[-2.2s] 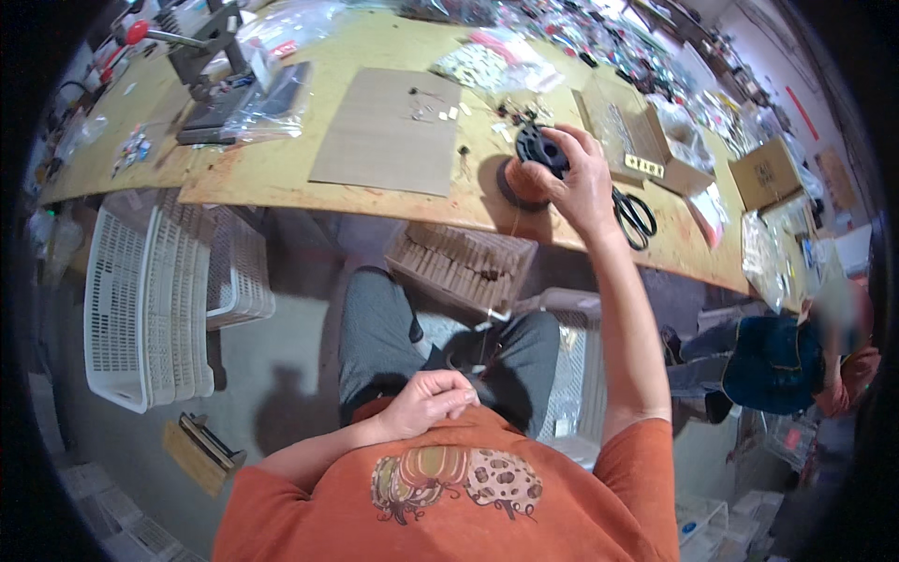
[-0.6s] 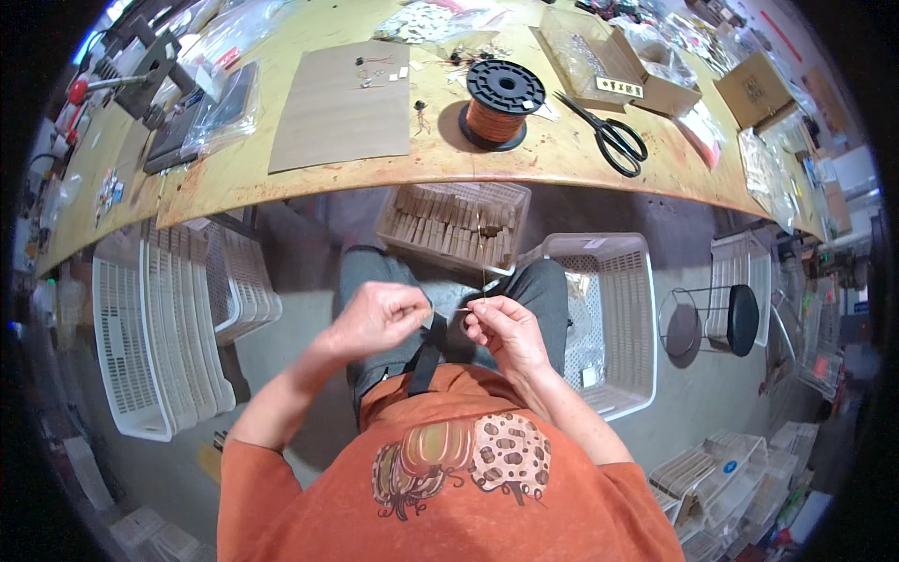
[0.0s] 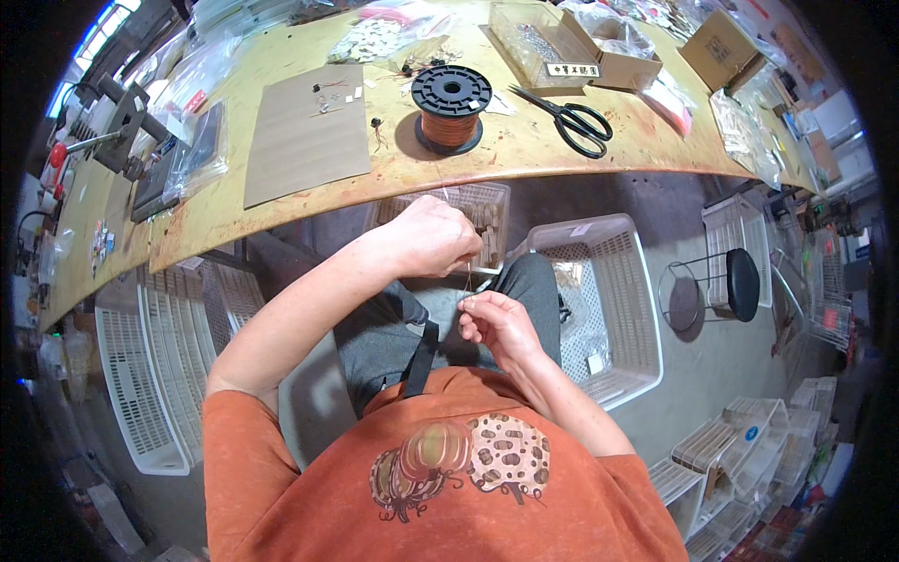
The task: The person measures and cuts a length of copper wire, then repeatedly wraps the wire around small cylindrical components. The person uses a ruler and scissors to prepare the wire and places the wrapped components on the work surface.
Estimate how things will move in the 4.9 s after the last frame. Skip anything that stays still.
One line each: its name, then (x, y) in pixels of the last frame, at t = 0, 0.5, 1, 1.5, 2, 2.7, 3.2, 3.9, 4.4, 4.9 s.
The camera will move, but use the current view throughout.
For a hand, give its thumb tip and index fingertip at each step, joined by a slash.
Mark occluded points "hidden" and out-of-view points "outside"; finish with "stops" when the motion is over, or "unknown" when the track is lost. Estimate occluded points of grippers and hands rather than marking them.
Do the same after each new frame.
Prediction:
looped length of thin copper wire: (468, 281) (466, 274) (456, 297) (457, 299) (454, 296) (464, 294) (455, 293) (449, 285) (446, 266) (442, 269)
left hand: (459, 259)/(452, 251) (441, 246)/(444, 237) (453, 287)/(459, 284) (451, 288)/(457, 287) (450, 284)/(451, 283) (460, 294)/(464, 288) (453, 295)/(452, 296) (442, 264)/(445, 265) (440, 213)/(443, 216) (439, 204)/(446, 209)
right hand: (470, 303)/(466, 306) (471, 303)/(467, 306) (468, 307)/(456, 311) (472, 306)/(454, 310) (461, 304)/(451, 309) (465, 298)/(457, 307) (461, 301)/(452, 311) (455, 306)/(453, 318) (454, 309)/(452, 321) (446, 306)/(444, 318)

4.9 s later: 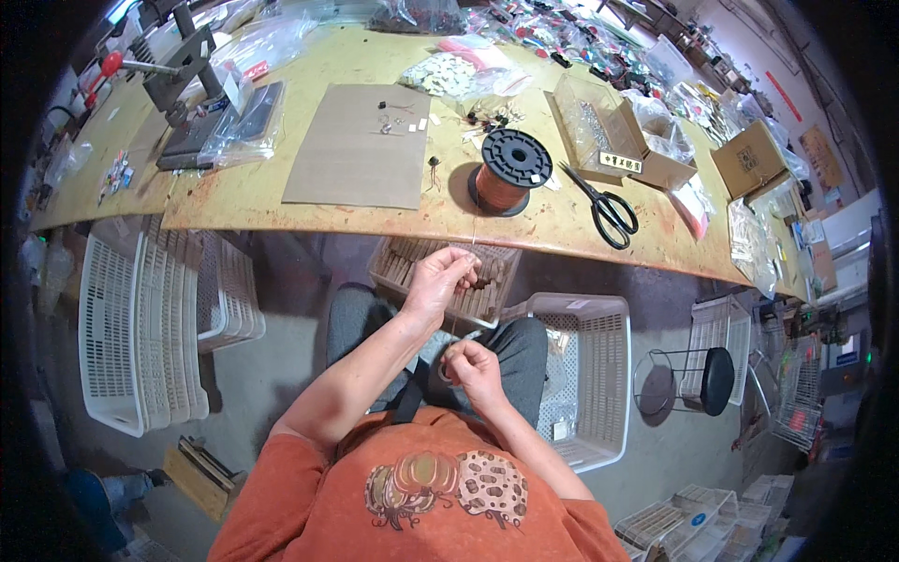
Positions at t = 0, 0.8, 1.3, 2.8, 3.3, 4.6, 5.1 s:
looped length of thin copper wire: (458, 316) (450, 349) (452, 339) (435, 281) (456, 335) (477, 381) (462, 376)
left hand: (472, 256)/(477, 262) (458, 327)/(462, 328) (462, 307)/(471, 315) (453, 252)/(460, 265) (452, 341)/(458, 353) (473, 393)/(475, 403) (460, 384)/(467, 401)
right hand: (451, 351)/(446, 362) (451, 353)/(447, 364) (452, 356)/(452, 366) (491, 173)/(541, 128) (562, 190)/(564, 150) (528, 198)/(514, 138) (488, 345)/(482, 341)

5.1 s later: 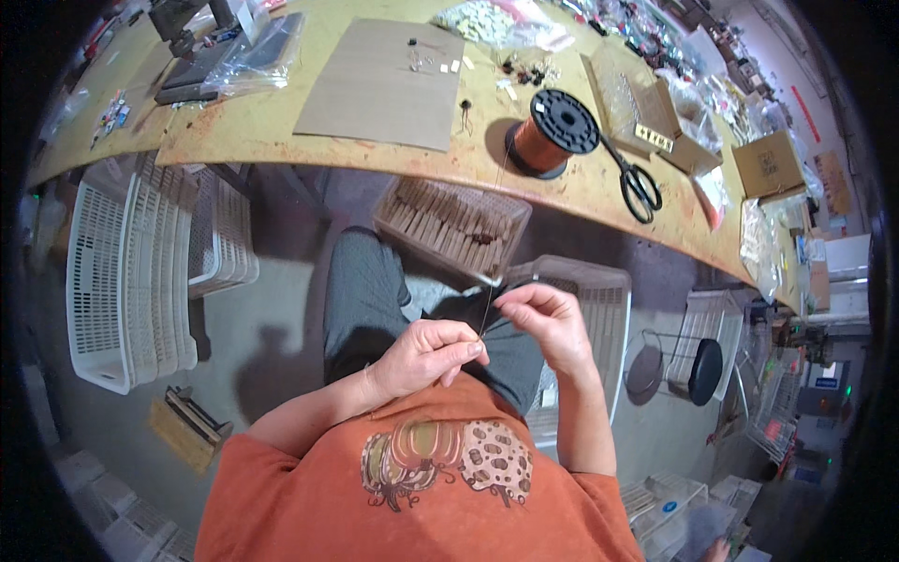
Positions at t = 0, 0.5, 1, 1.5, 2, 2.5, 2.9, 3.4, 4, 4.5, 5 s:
looped length of thin copper wire: (480, 337) (470, 347) (463, 346) (459, 326) (468, 319) (465, 313) (466, 313) (471, 310) (478, 290) (481, 277) (476, 288)
left hand: (478, 346)/(483, 365) (468, 350)/(474, 368) (443, 331)/(464, 341) (446, 310)/(446, 306) (484, 291)/(486, 287) (476, 293)/(480, 284) (477, 292)/(478, 274) (490, 273)/(488, 284) (496, 235)/(496, 245) (492, 235)/(494, 244) (477, 265)/(479, 269)
right hand: (509, 307)/(502, 302) (478, 344)/(472, 338) (482, 332)/(481, 335) (477, 326)/(472, 330) (471, 335)/(466, 334) (461, 329)/(457, 329) (458, 327)/(448, 333) (459, 326)/(455, 346) (461, 324)/(452, 339) (477, 302)/(469, 303) (481, 300)/(471, 301)

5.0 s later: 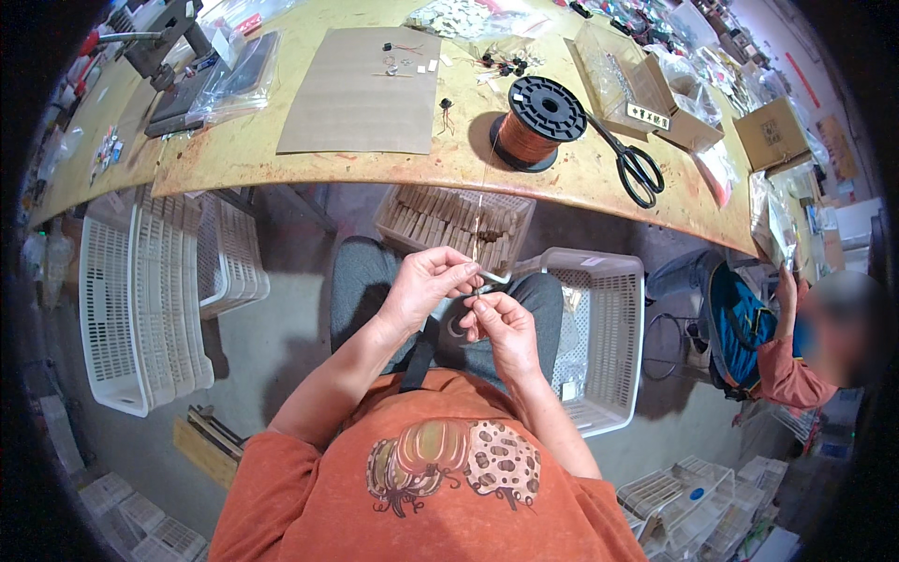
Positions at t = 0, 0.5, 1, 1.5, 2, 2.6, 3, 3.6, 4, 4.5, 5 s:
left hand: (472, 266)/(475, 269) (473, 274)/(475, 274) (476, 272)/(473, 275) (476, 270)/(474, 268) (476, 266)/(475, 266) (471, 266)/(470, 267) (471, 266)/(472, 268) (478, 268)/(477, 266) (479, 257)/(483, 256) (488, 227)/(493, 227) (480, 289)/(491, 287)

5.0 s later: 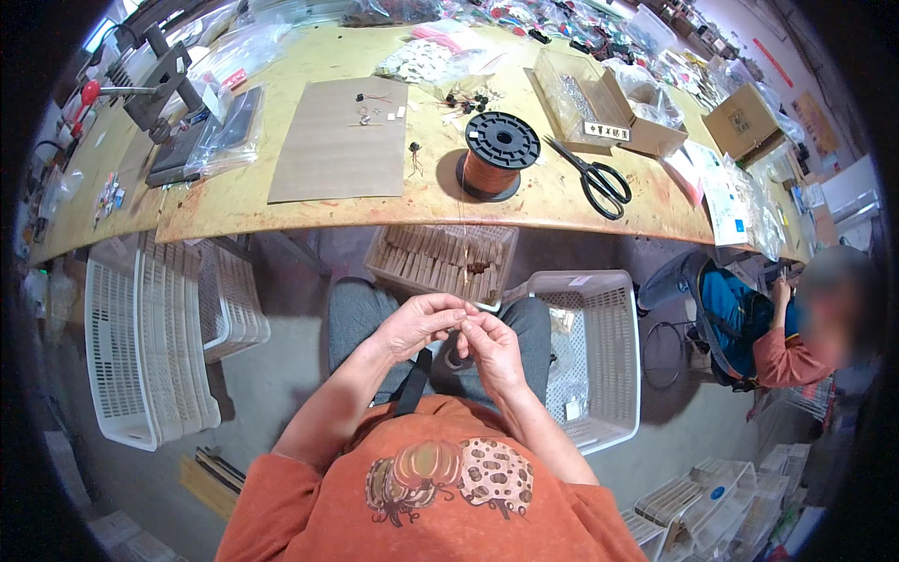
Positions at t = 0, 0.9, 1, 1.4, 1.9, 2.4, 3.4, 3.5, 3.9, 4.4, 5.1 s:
looped length of thin copper wire: (462, 318) (445, 312) (439, 314) (432, 309) (413, 292) (393, 326) (428, 363) (426, 363) (430, 363) (433, 354) (431, 350)
left hand: (461, 314)/(471, 312) (456, 248)/(461, 250) (454, 246)/(459, 249) (451, 244)/(454, 247) (416, 288)/(419, 292) (391, 332)/(393, 337) (424, 371)/(427, 374) (424, 370)/(425, 374) (424, 369)/(422, 370) (431, 354)/(422, 346) (430, 355)/(423, 340)
right hand: (468, 320)/(462, 324) (470, 313)/(467, 308) (478, 303)/(476, 295) (482, 150)/(521, 114) (525, 177)/(500, 151) (501, 174)/(514, 129) (435, 365)/(429, 356) (434, 366)/(430, 356) (437, 361)/(436, 362) stops

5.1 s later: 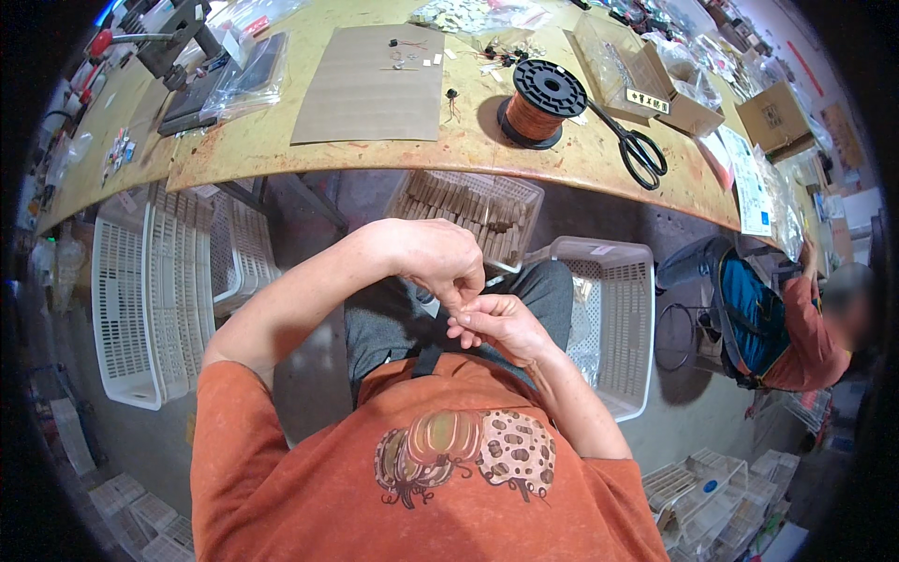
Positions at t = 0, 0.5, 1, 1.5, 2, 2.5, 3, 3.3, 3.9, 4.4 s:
looped length of thin copper wire: (458, 305) (460, 284) (469, 293) (466, 294) (481, 279) (481, 284) (479, 290) (484, 288) (490, 267) (477, 272)
left hand: (457, 310)/(451, 294) (453, 284)/(454, 268) (470, 277)/(470, 279) (470, 272)/(469, 276) (479, 275)/(481, 281) (480, 271)/(483, 276) (476, 275)/(481, 277) (482, 281)/(491, 285) (503, 211)/(510, 214) (496, 199)/(506, 206)
right hand: (464, 313)/(456, 320) (467, 309)/(458, 313) (478, 301)/(462, 307) (476, 304)/(454, 310) (493, 299)/(465, 306) (489, 297)/(472, 306) (486, 302)/(475, 318) (487, 303)/(474, 317) (482, 299)/(474, 310) (481, 283)/(471, 289)

